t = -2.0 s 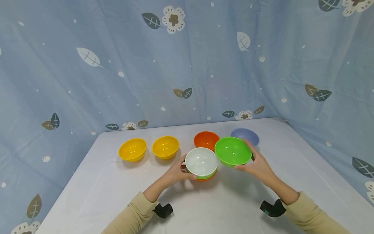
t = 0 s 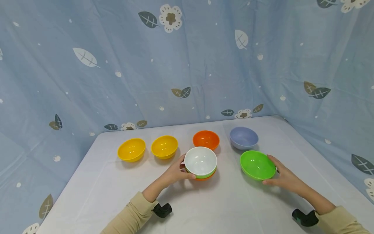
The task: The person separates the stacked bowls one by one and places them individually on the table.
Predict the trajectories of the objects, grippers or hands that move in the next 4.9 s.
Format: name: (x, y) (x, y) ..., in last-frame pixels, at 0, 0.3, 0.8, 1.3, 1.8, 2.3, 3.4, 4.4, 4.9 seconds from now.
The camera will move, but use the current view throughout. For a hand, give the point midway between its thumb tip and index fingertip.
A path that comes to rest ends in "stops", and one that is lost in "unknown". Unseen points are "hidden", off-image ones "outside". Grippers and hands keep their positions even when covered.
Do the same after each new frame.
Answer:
white plastic bowl: (200, 161) (200, 161) (200, 161) (200, 161) (199, 160) (198, 160) (200, 158) (220, 148) (223, 152)
green plastic bowl: (201, 175) (201, 175) (201, 175) (201, 175) (201, 175) (200, 176) (199, 173) (200, 164) (197, 164)
right hand: (267, 170) (267, 168) (256, 161) (226, 160) (208, 161) (204, 162) (207, 159) (228, 150) (230, 153)

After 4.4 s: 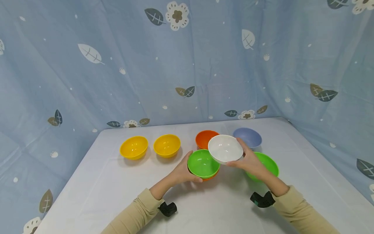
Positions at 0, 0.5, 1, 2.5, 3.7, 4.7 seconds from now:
white plastic bowl: (226, 150) (228, 153) (224, 159) (217, 170) stops
green plastic bowl: (203, 164) (200, 164) (193, 165) (181, 166) stops
orange plastic bowl: (205, 178) (203, 179) (196, 179) (184, 180) stops
left hand: (196, 166) (193, 166) (184, 167) (174, 169) stops
right hand: (232, 151) (234, 154) (230, 160) (222, 172) (210, 167) (190, 170)

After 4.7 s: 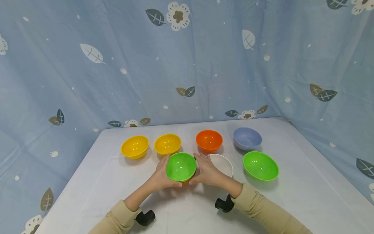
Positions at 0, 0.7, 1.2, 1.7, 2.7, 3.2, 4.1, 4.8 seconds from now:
green plastic bowl: (181, 167) (180, 168) (169, 160) (144, 156) (127, 168) (127, 171) (124, 174) (122, 174)
orange plastic bowl: (183, 181) (183, 182) (181, 171) (180, 170) hidden hidden (180, 170) (178, 171)
left hand: (173, 169) (174, 168) (162, 161) (137, 158) (119, 171) (118, 173) (116, 176) (113, 178)

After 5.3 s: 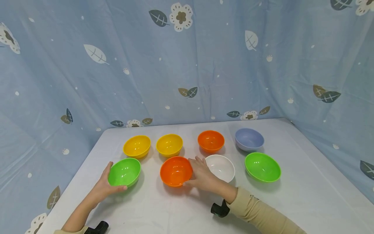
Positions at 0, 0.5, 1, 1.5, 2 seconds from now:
orange plastic bowl: (176, 172) (173, 172) (169, 172) stops
right hand: (184, 172) (179, 174) (176, 174) stops

